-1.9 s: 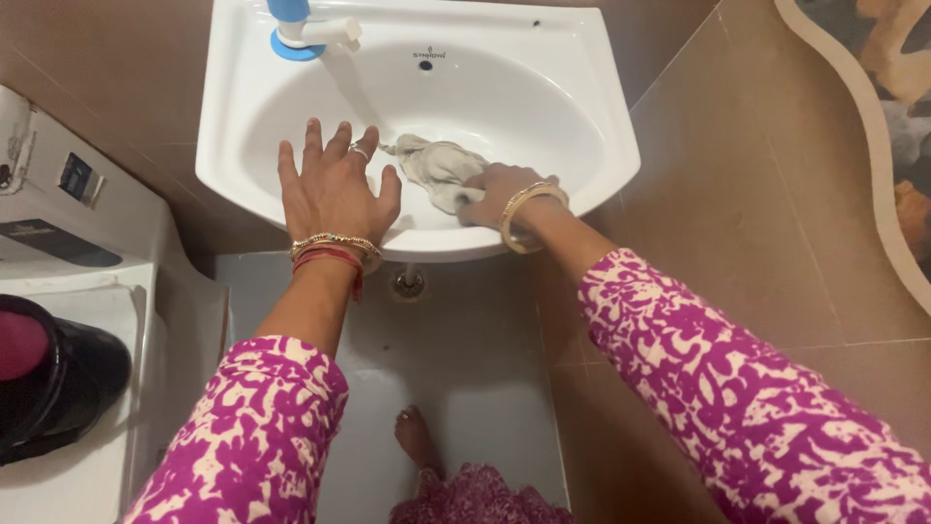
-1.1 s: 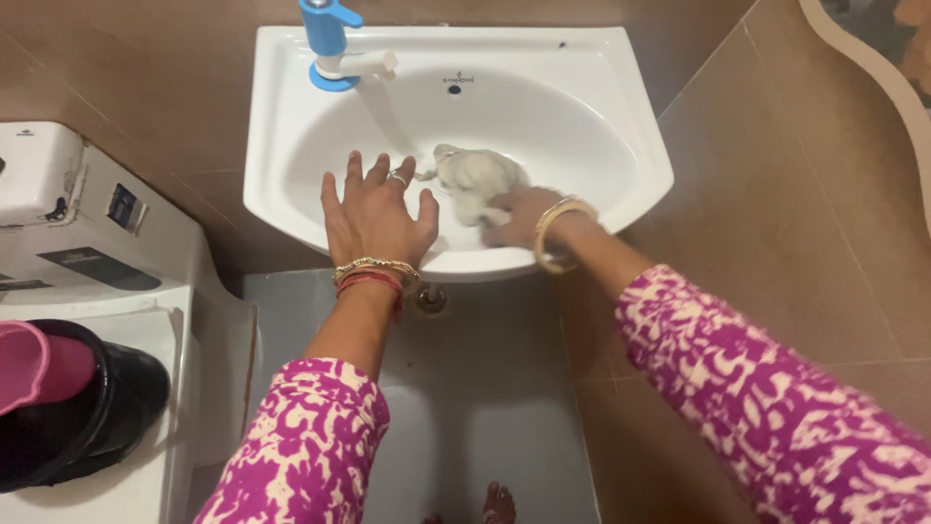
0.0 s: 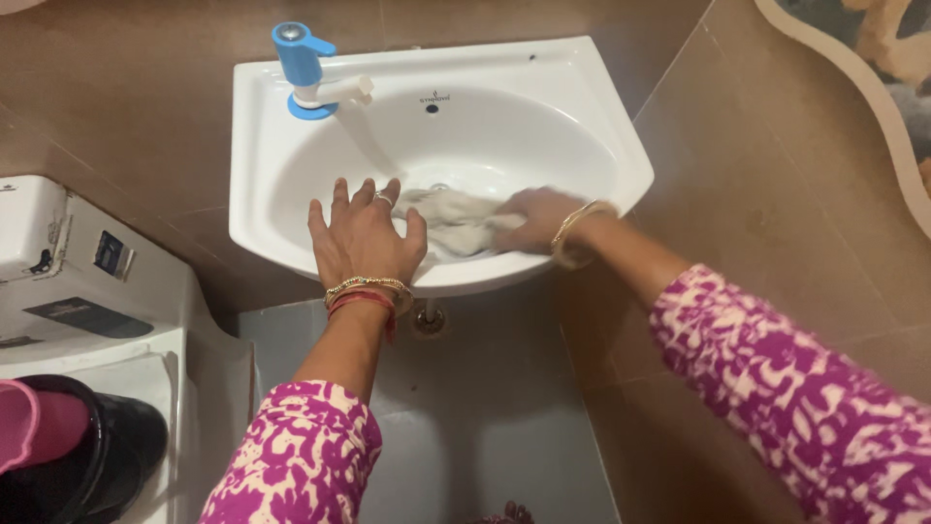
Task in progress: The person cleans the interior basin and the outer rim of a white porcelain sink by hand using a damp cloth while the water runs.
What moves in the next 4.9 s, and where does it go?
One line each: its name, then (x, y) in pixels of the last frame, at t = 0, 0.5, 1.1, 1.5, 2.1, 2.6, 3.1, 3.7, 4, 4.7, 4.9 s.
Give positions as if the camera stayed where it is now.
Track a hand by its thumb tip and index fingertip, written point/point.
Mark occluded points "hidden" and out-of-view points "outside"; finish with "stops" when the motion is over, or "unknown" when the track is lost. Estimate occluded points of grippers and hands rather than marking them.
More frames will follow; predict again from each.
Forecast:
off-white cleaning cloth: (458, 221) (410, 189) (467, 172) (391, 168) (499, 187) (453, 196) (485, 232) (447, 260) (479, 233) (445, 171) (358, 175)
left hand: (410, 215)/(389, 185) (407, 210)/(387, 179) (403, 211)/(387, 181) (400, 211)/(380, 198) (405, 207)/(381, 175) (402, 204)/(378, 174) (406, 195)/(374, 170) (405, 197)/(372, 168) (407, 187)/(374, 165) stops
right hand: (486, 245)/(493, 218) (415, 260)/(415, 216) (500, 225)/(486, 144) (389, 241)/(381, 184) (528, 201)/(519, 201) (490, 244)/(460, 208) (508, 239)/(476, 220) (412, 260)/(418, 227) (478, 247)/(459, 215) (450, 220)/(452, 161) (388, 251)/(362, 210)

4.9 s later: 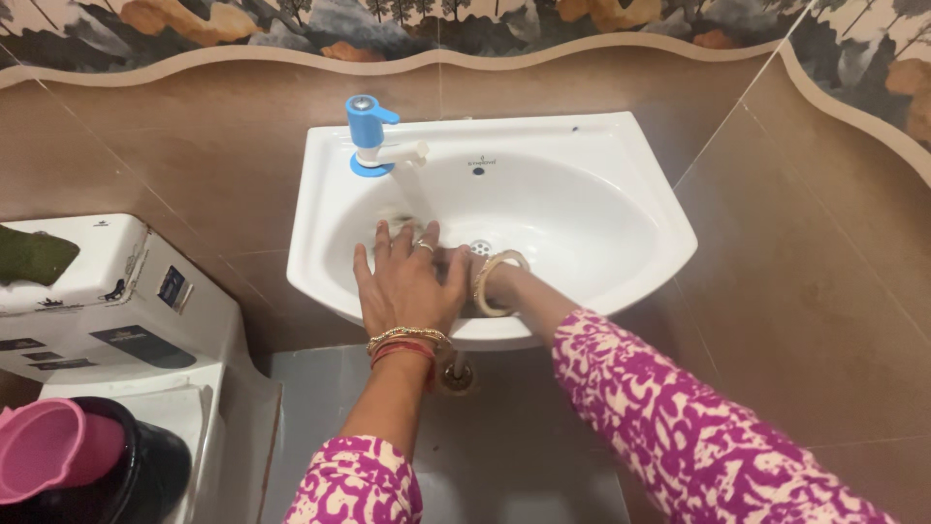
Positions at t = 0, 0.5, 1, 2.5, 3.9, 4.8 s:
off-white cleaning cloth: (412, 233) (552, 283) (503, 243) (507, 291) (505, 295) (478, 279)
right hand: (432, 306)/(411, 265) (591, 283)/(551, 276) (512, 269)/(511, 216) (487, 306)/(465, 271) (519, 312)/(490, 295) (450, 307)/(446, 258)

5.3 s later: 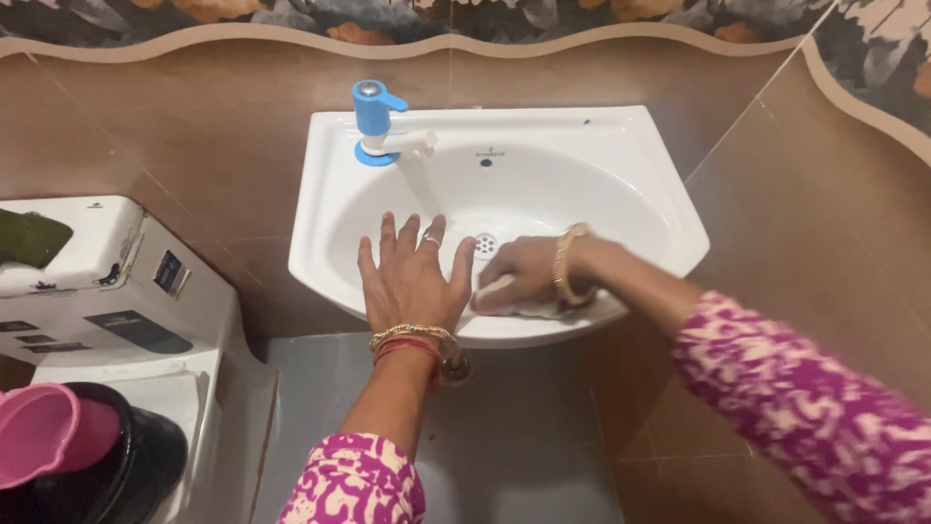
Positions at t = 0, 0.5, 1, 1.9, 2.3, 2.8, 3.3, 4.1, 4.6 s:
off-white cleaning cloth: (524, 303) (560, 252) (554, 252) (543, 252) (500, 287) (601, 203) (479, 236) (543, 186) (423, 247)
right hand: (481, 312)/(497, 308) (510, 240)/(506, 200) (445, 305)/(430, 269) (502, 273)/(508, 231) (470, 306)/(468, 285) (586, 209)/(579, 189) (440, 287)/(419, 252) (548, 229)/(550, 175) (448, 294)/(425, 260)

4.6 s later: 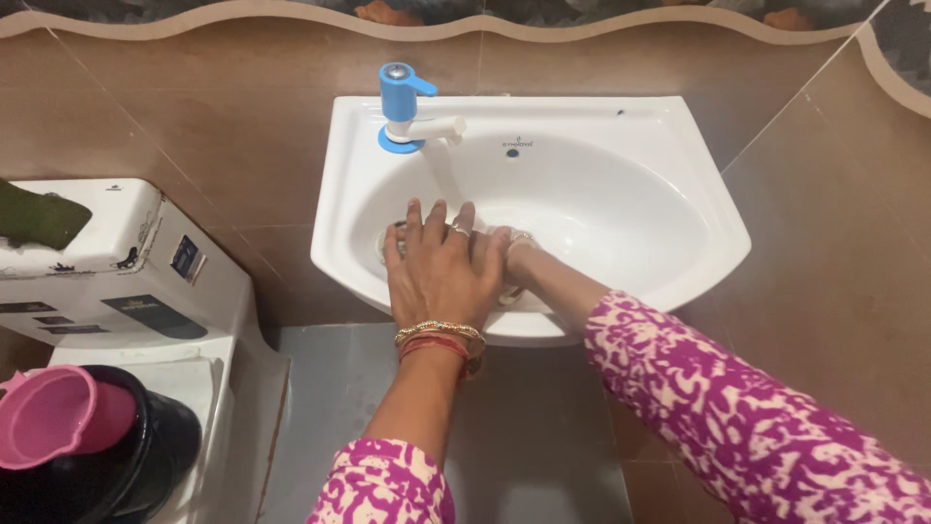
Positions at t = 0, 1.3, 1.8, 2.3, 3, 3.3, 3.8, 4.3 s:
off-white cleaning cloth: (444, 237) (585, 293) (613, 245) (468, 275) (566, 284) (572, 239) (471, 240) (605, 276)
left hand: (503, 234)/(465, 206) (496, 230)/(461, 208) (496, 230)/(460, 204) (473, 214)/(451, 180) (501, 275)/(460, 222) (501, 284)/(469, 227) (497, 270)/(451, 212) (493, 264)/(451, 215)
right hand: (468, 287)/(445, 251) (572, 293)/(542, 269) (612, 255)/(624, 222) (451, 261)/(452, 235) (574, 307)/(565, 262) (571, 257)/(583, 222) (446, 305)/(432, 248) (627, 295)/(598, 267)

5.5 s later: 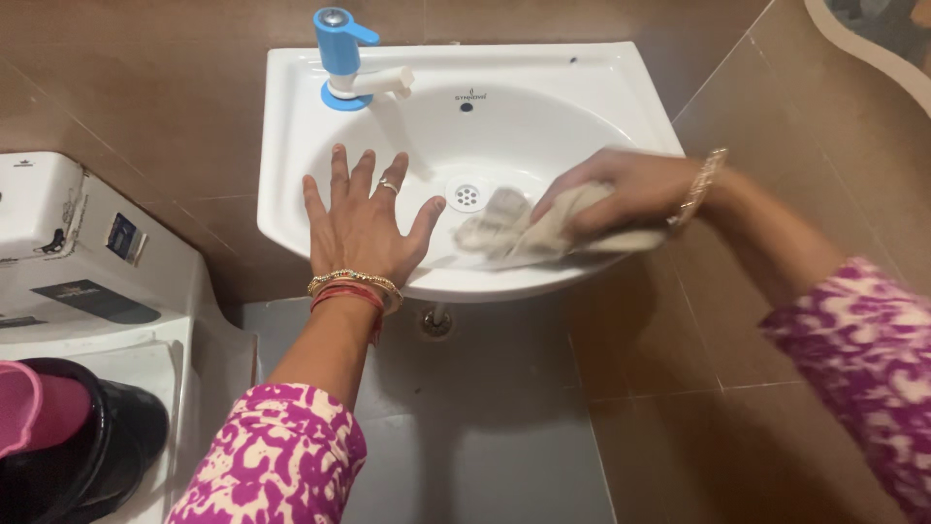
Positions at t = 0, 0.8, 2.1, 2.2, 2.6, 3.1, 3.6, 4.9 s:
off-white cleaning cloth: (550, 227) hidden (569, 195) (529, 213) (476, 234) (507, 229) (454, 261) (507, 210)
left hand: (440, 204)/(399, 157) (434, 206)/(396, 156) (428, 200)/(389, 151) (429, 198)/(392, 150) (409, 186)/(388, 149) (421, 197)/(389, 155) (423, 196)/(388, 154) (545, 220)/(501, 184)
right hand: (570, 242)/(536, 222) (396, 260)/(378, 215) (566, 233)/(574, 189) (516, 238)/(539, 204) (481, 181)/(474, 183) (495, 264)/(488, 209) (408, 266)/(397, 228) (604, 159)/(581, 173)

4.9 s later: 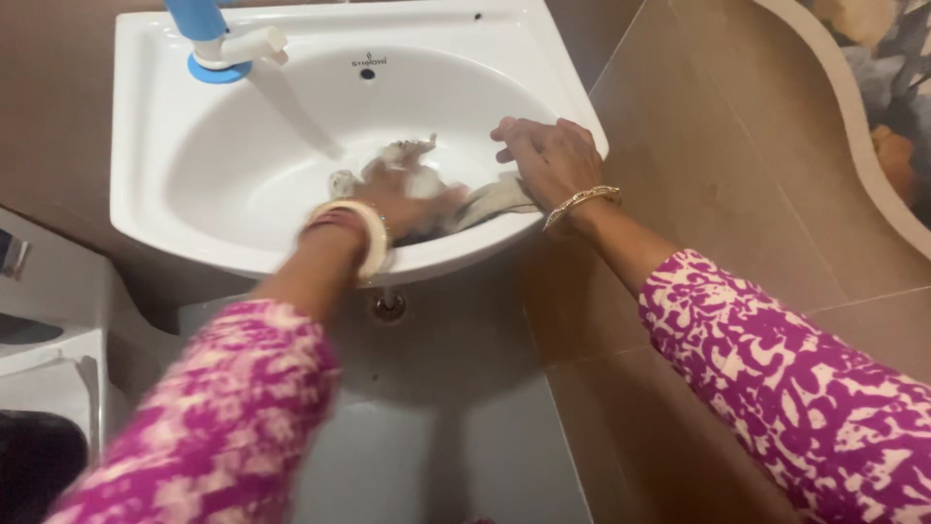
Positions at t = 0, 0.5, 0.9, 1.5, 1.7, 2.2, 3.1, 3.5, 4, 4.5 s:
off-white cleaning cloth: (425, 189) (430, 207) (334, 186) (353, 229) (338, 217) (445, 216) (365, 238) (331, 249) (513, 190) (340, 246)
left hand: (461, 196)/(420, 162) (452, 237)/(426, 220) (391, 219)/(362, 187) (386, 247)/(346, 219) (374, 248)/(339, 221) (458, 230)/(425, 187) (297, 170)/(243, 141) (280, 160)/(241, 136) (287, 166)/(247, 145) (286, 164)/(248, 149)
right hand: (511, 125)/(496, 142) (498, 130)/(508, 151) (499, 128)/(508, 155) (502, 131)/(517, 162) (505, 129)/(517, 153) (499, 132)/(515, 158) (323, 209)/(338, 193) (277, 228)/(285, 222) (496, 210)/(494, 182) (307, 235)/(315, 240)

